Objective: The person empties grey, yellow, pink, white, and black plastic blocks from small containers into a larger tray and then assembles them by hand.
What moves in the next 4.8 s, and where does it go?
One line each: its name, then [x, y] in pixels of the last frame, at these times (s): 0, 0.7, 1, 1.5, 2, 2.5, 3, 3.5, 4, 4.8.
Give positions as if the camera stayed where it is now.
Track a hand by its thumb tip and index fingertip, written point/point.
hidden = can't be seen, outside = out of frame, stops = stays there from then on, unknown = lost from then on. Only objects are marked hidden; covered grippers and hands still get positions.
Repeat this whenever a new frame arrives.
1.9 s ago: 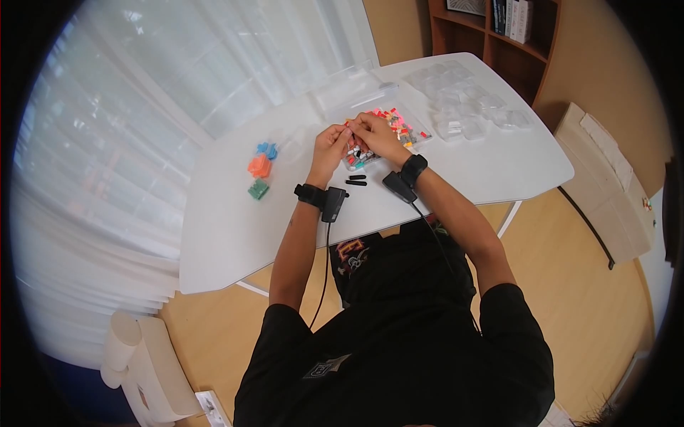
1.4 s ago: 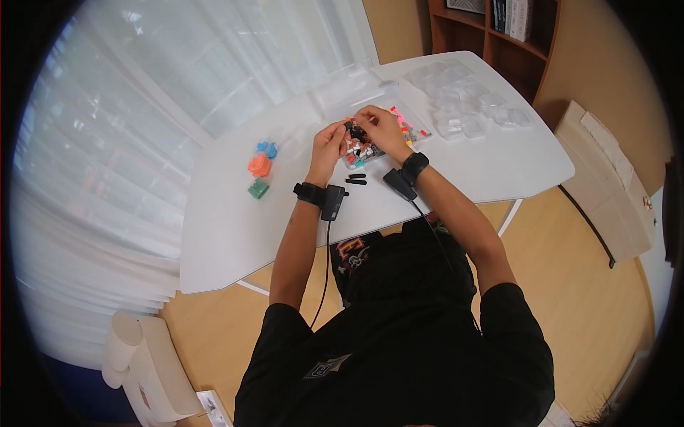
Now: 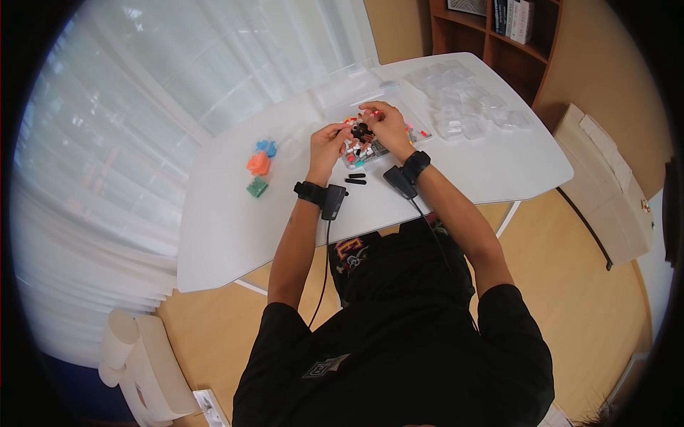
small black block piece: [361, 111] [349, 127] [351, 128] [348, 129] [348, 129] [352, 126] hidden hidden hidden [353, 124]
right hand: [364, 112]/[363, 107] [352, 123]/[353, 125] [354, 123]/[356, 128] [354, 123]/[352, 125] [352, 124]/[352, 130] [355, 122]/[353, 129] [352, 127]/[350, 126] [352, 127]/[352, 124] [352, 125]/[350, 126] [356, 120]/[351, 121]

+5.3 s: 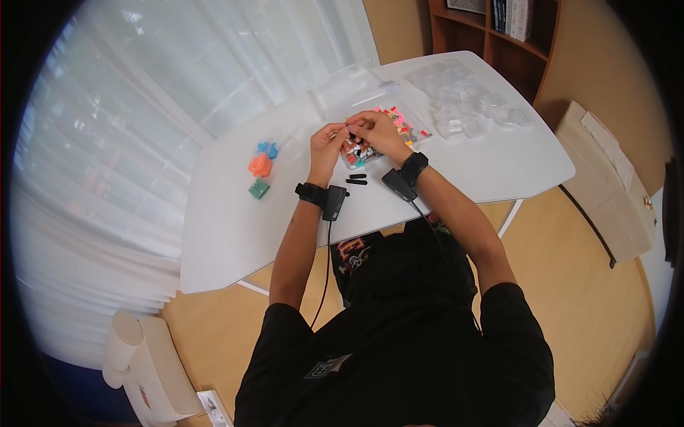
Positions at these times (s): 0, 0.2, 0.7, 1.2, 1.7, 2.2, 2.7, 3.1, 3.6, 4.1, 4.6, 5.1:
long black block strip: hidden hidden [341, 193] [346, 190] [350, 177] [340, 124] [342, 132] stops
long black block strip: [357, 181] [357, 181] [357, 181] [357, 181] [358, 179] [344, 129] stops
left hand: [347, 129]/[348, 128] [345, 128]/[347, 130] [350, 147]/[350, 148] [343, 194]/[343, 185] [356, 184]/[357, 176] [341, 132]/[345, 132] [341, 133]/[345, 134] [338, 133]/[345, 133] [340, 133]/[345, 134] [336, 132]/[343, 130] stops
right hand: [352, 128]/[348, 124] [362, 122]/[360, 116] [369, 117]/[364, 115] [361, 127]/[355, 127] [362, 125]/[357, 123] [349, 130]/[343, 117] [345, 148]/[339, 123] stops

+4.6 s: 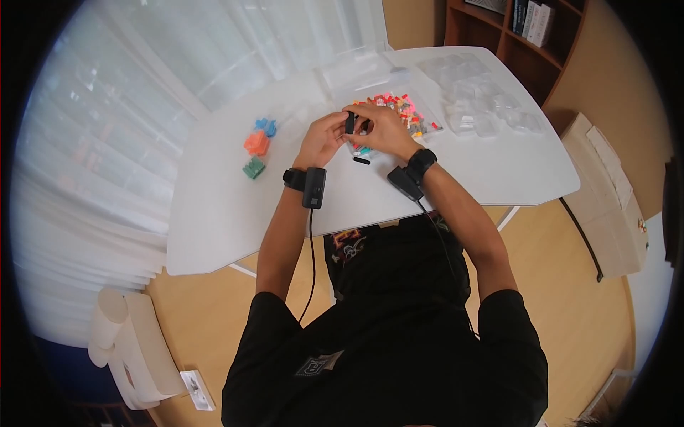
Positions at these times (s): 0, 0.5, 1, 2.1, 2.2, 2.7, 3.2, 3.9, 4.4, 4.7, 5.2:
long black block strip: [349, 123] [349, 120] [350, 119] [354, 112] [353, 111] [352, 109] [350, 110] [346, 115] [346, 115] [346, 116] [344, 121]
long black block strip: [353, 123] [354, 118] [355, 118] [359, 113] [359, 112] [358, 110] [357, 112] [353, 115] stops
right hand: [354, 136]/[346, 111] [352, 135]/[349, 106] [353, 135]/[350, 108] [355, 128]/[355, 101] [355, 128]/[354, 101] [354, 129]/[352, 97] [353, 129]/[352, 98] [351, 132]/[348, 100] [351, 131]/[349, 99] [352, 132]/[348, 101] [351, 136]/[345, 107]

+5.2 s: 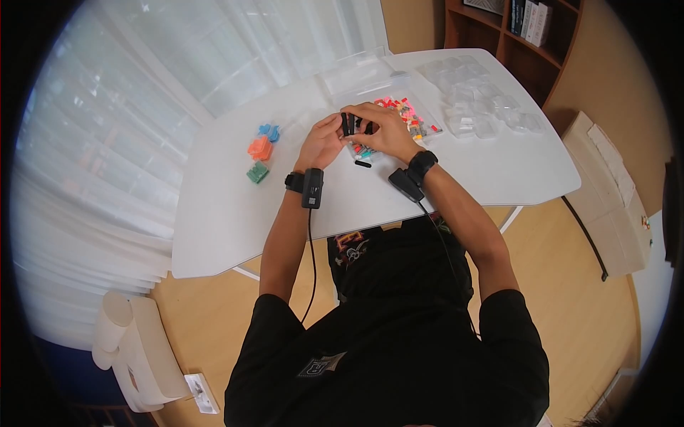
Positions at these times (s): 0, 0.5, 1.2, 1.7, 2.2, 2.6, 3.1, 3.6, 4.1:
long black block strip: [344, 125] [344, 125] [347, 120] [342, 119] [344, 123] [352, 123] [353, 136] [354, 138] [364, 147]
long black block strip: [352, 124] [351, 125] [354, 118] [367, 106] [377, 114] [385, 119] [385, 131] [384, 142] [385, 144]
left hand: [337, 116]/[351, 113] [336, 116]/[349, 112] [338, 116]/[351, 115] [337, 117]/[346, 117] [338, 118]/[347, 119] [349, 125]/[357, 124] [353, 140]/[355, 135] [353, 145]/[352, 135] [361, 150]/[360, 138]
right hand: [351, 139]/[345, 111] [351, 139]/[344, 112] [351, 137]/[349, 106] [362, 119]/[357, 97] [367, 108]/[356, 110] [383, 126]/[367, 120] [388, 142]/[384, 137] [386, 152]/[375, 136] [380, 154]/[376, 138]

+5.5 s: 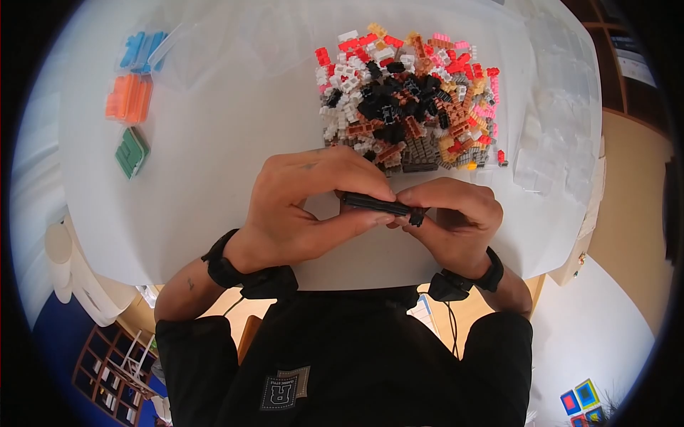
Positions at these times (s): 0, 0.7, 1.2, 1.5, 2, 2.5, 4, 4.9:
long black block strip: [376, 204] [378, 205] [381, 207] [381, 210] [380, 213] [386, 208] [386, 212] [396, 213]
long black block strip: [417, 217] [420, 218] [423, 214] [423, 218] [426, 216] [429, 215] [437, 224] [452, 228]

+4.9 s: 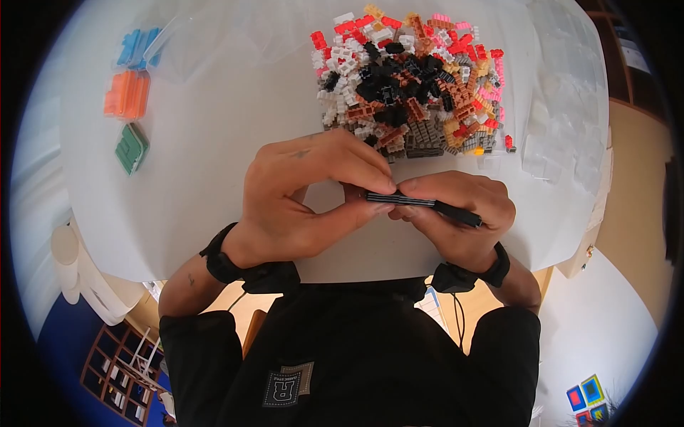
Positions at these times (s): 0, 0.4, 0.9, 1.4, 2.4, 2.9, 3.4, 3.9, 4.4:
long black block strip: [399, 200] [399, 200] [401, 199] [402, 199] [381, 185] [379, 188] [368, 189] [361, 184] [344, 192]
long black block strip: [458, 215] [460, 214] [462, 212] [462, 213] [459, 196] [475, 203] [467, 176] [447, 186] [418, 199]
left hand: [373, 208]/[381, 187] [372, 207]/[380, 189] [375, 209]/[384, 184] [370, 208]/[379, 188] [355, 200]/[355, 174] [351, 206]/[352, 176] [357, 207]/[366, 182] [358, 205]/[369, 170] [382, 214]/[391, 180]

